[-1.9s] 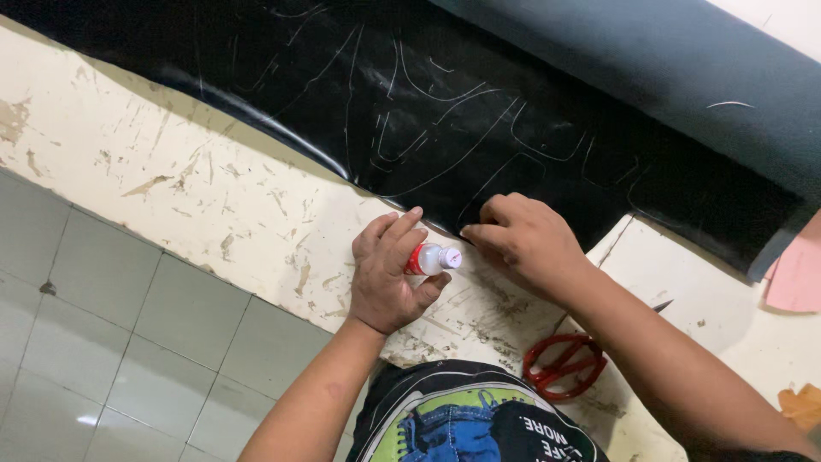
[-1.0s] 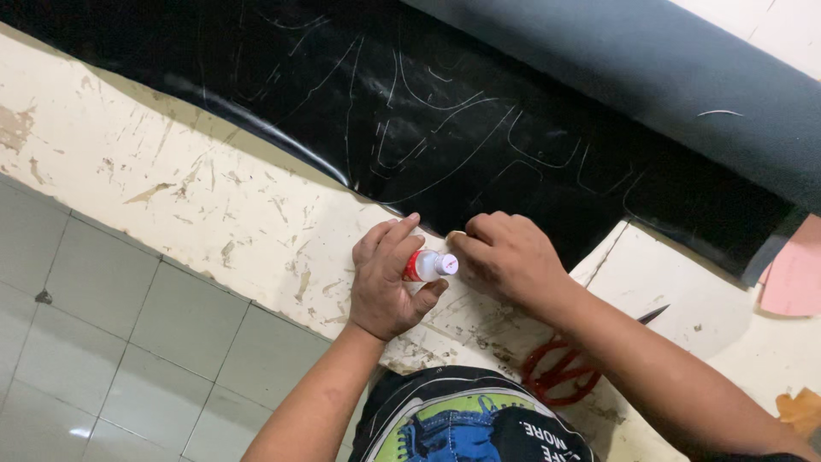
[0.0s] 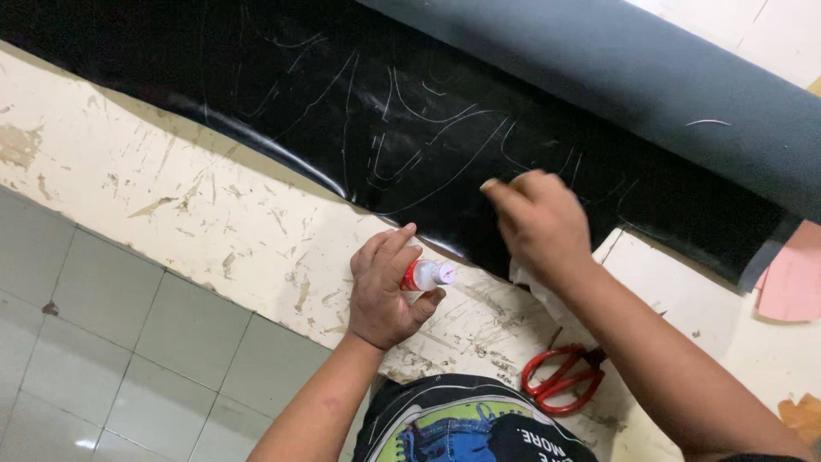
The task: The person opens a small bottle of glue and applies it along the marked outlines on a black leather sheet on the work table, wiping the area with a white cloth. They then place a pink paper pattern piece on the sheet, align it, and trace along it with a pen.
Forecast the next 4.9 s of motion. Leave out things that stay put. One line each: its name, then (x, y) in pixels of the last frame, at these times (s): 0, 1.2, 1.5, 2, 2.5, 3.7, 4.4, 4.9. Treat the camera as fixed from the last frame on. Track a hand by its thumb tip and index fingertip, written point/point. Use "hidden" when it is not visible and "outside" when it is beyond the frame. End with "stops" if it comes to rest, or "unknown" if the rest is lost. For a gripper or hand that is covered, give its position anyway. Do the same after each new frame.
small glue bottle with red label: (426, 275) (425, 276) (424, 276) (424, 276) (425, 276) (407, 287) stops
white cloth: (529, 281) (558, 275) (556, 268) (565, 281) (571, 275) (513, 331) (495, 354) (497, 395)
left hand: (448, 291)/(420, 248) (447, 294)/(420, 254) (447, 294)/(420, 254) (447, 294)/(419, 254) (447, 292)/(419, 252) (492, 392)/(481, 354) (495, 377)/(492, 356) (487, 388)/(495, 376)
right hand: (499, 206)/(489, 188) (539, 201)/(529, 187) (537, 202)/(522, 184) (545, 215)/(536, 196) (558, 195)/(553, 176) (543, 321)/(540, 308) (508, 378)/(505, 351) (503, 380)/(503, 359)

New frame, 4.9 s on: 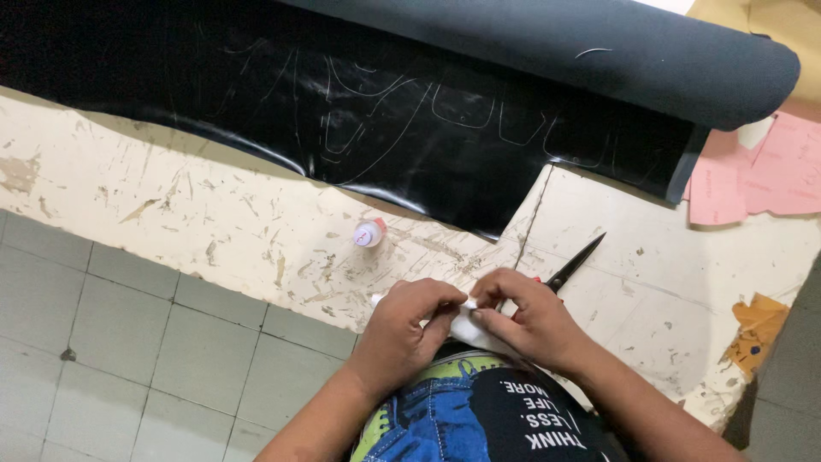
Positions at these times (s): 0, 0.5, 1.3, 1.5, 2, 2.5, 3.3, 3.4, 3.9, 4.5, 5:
small glue bottle with red label: (369, 232) (369, 232) (369, 232) (369, 232) (417, 251) (430, 253) (437, 254) (437, 254) (436, 254) (379, 219) (376, 221)
white cloth: (470, 326) (494, 322) (480, 320) (511, 335) (499, 317) (483, 309) (469, 310) (469, 310) (469, 311) (502, 223) (472, 182)
left hand: (455, 315)/(460, 302) (469, 341)/(476, 304) (438, 294)/(414, 274) (394, 258)/(337, 239) (430, 269)/(413, 233) (424, 271)/(433, 233) (415, 273)/(435, 241) (417, 272)/(434, 240) (414, 276)/(432, 241) (404, 228)/(377, 201) (403, 231)/(379, 205)
right hand: (477, 317)/(476, 300) (499, 319)/(502, 311) (489, 285)/(475, 272) (480, 290)/(460, 279) (484, 278)/(473, 269) (473, 265)/(464, 255) (457, 280)/(445, 263) (456, 279)/(445, 262) (456, 276)/(444, 263) (498, 183)/(496, 170) (472, 196)/(471, 184)

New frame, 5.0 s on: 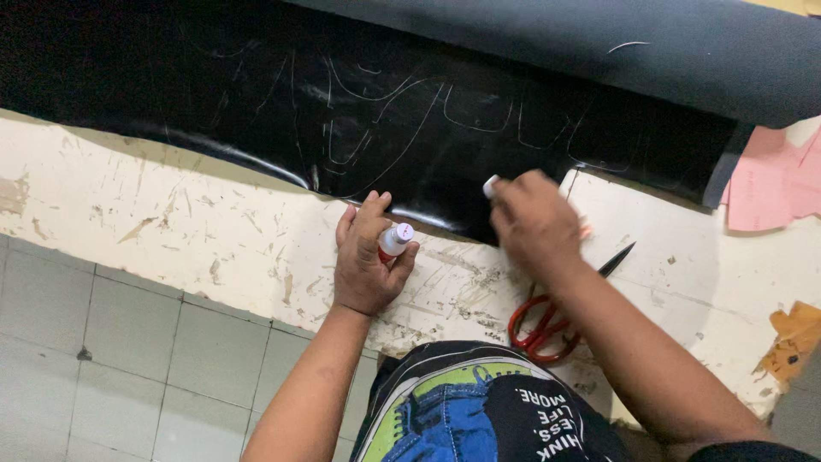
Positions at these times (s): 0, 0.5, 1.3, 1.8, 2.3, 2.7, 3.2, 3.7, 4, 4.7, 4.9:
small glue bottle with red label: (393, 241) (395, 243) (394, 245) (393, 244) (392, 244) (392, 245) (391, 245) (392, 245) (388, 245) (438, 272) (444, 272)
white cloth: (493, 189) (516, 160) (507, 181) (492, 212) (479, 209) (481, 171) (492, 215) (508, 216) (503, 249) (491, 315) (494, 317)
left hand: (419, 243)/(393, 218) (418, 244)/(392, 223) (418, 246)/(392, 223) (416, 248)/(391, 224) (415, 247)/(390, 223) (414, 248)/(388, 223) (414, 248)/(388, 222) (413, 248)/(386, 223) (412, 248)/(386, 223) (430, 283)/(438, 250) (435, 280)/(447, 252)
right hand: (492, 203)/(491, 190) (498, 194)/(496, 180) (503, 203)/(500, 194) (503, 224)/(494, 208) (492, 214)/(482, 197) (481, 188)/(474, 171) (479, 192)/(471, 172) (491, 196)/(484, 181) (480, 264)/(471, 251) (478, 278)/(466, 264) (478, 277)/(464, 267)

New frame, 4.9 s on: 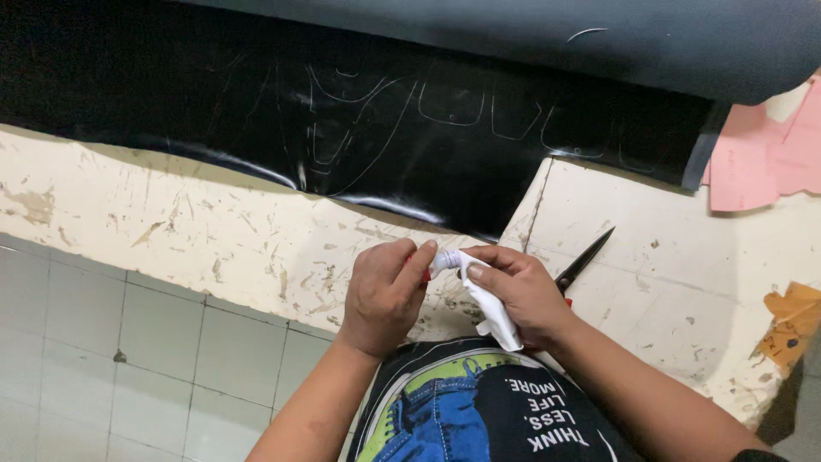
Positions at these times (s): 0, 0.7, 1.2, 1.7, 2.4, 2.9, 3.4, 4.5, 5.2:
small glue bottle with red label: (434, 264) (435, 269) (425, 264) (412, 267) (415, 268) (414, 269) (414, 269) (412, 266) (353, 253)
white cloth: (490, 308) (478, 316) (531, 263) (533, 170) (548, 221) (500, 211) (495, 233) (493, 217) (505, 201)
left hand: (426, 272)/(434, 244) (419, 278)/(432, 247) (431, 277)/(425, 244) (430, 276)/(414, 242) (433, 275)/(413, 243) (431, 276)/(413, 246) (430, 279)/(412, 246) (427, 283)/(416, 245) (356, 271)/(361, 238)
right hand: (473, 269)/(460, 261) (459, 277)/(445, 266) (526, 224)/(515, 208) (523, 194)/(521, 176) (528, 181)/(526, 165) (504, 225)/(499, 211) (503, 241)/(499, 226) (486, 233)/(487, 215) (478, 217)/(488, 199)

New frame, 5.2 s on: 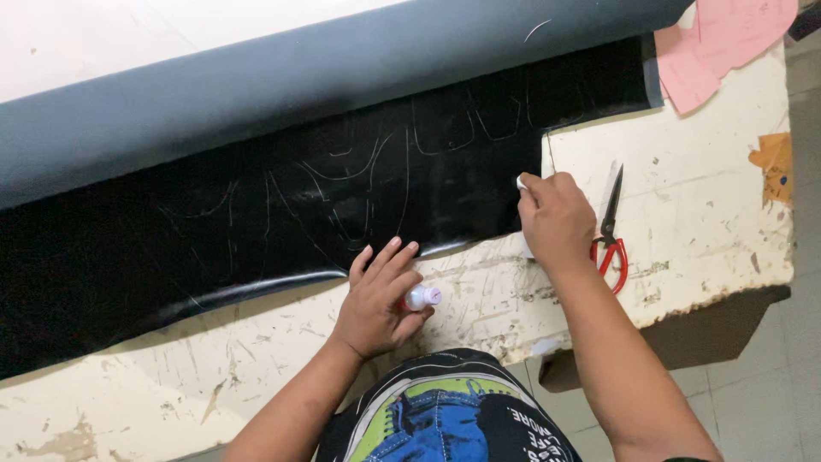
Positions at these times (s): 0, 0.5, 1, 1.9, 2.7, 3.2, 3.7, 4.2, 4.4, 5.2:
small glue bottle with red label: (418, 298) (421, 307) (419, 310) (419, 313) (414, 310) (432, 294) (443, 293) (423, 282) (422, 282) (421, 291)
white cloth: (522, 184) (482, 198) (460, 202) (511, 218) (515, 233) (475, 343) (460, 346) (474, 340) (513, 270) (489, 220)
left hand: (429, 312)/(418, 280) (433, 321)/(421, 289) (431, 325)/(419, 292) (431, 326)/(422, 292) (428, 321)/(419, 288) (435, 311)/(436, 273) (424, 302)/(442, 281) (418, 299)/(428, 266) (426, 300)/(427, 266) (425, 308)/(424, 273)
right hand: (505, 209)/(505, 190) (487, 210)/(483, 195) (480, 203)/(476, 185) (497, 187)/(496, 168) (519, 244)/(514, 226) (472, 307)/(462, 291) (457, 304)/(442, 289) (460, 298)/(449, 284) (511, 231)/(510, 216) (501, 228)/(498, 208)

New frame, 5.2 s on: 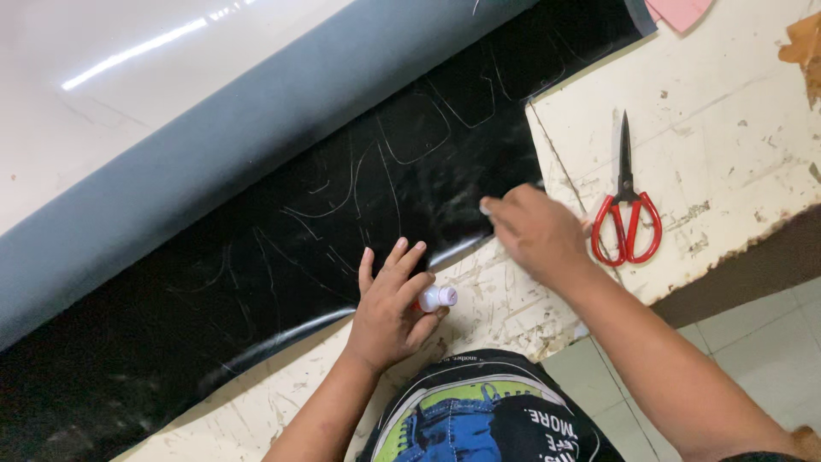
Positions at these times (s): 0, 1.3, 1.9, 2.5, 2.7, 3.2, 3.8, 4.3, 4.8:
white cloth: (486, 207) (518, 238) (516, 216) (485, 229) (489, 207) (468, 220) (510, 196) (466, 238) (472, 249)
right hand: (502, 211)/(493, 192) (499, 206)/(495, 185) (488, 187)/(480, 173) (464, 182)/(456, 163) (467, 171)/(463, 151) (442, 184)/(435, 163) (432, 203)/(420, 186) (437, 195)/(427, 175) (445, 211)/(432, 194)

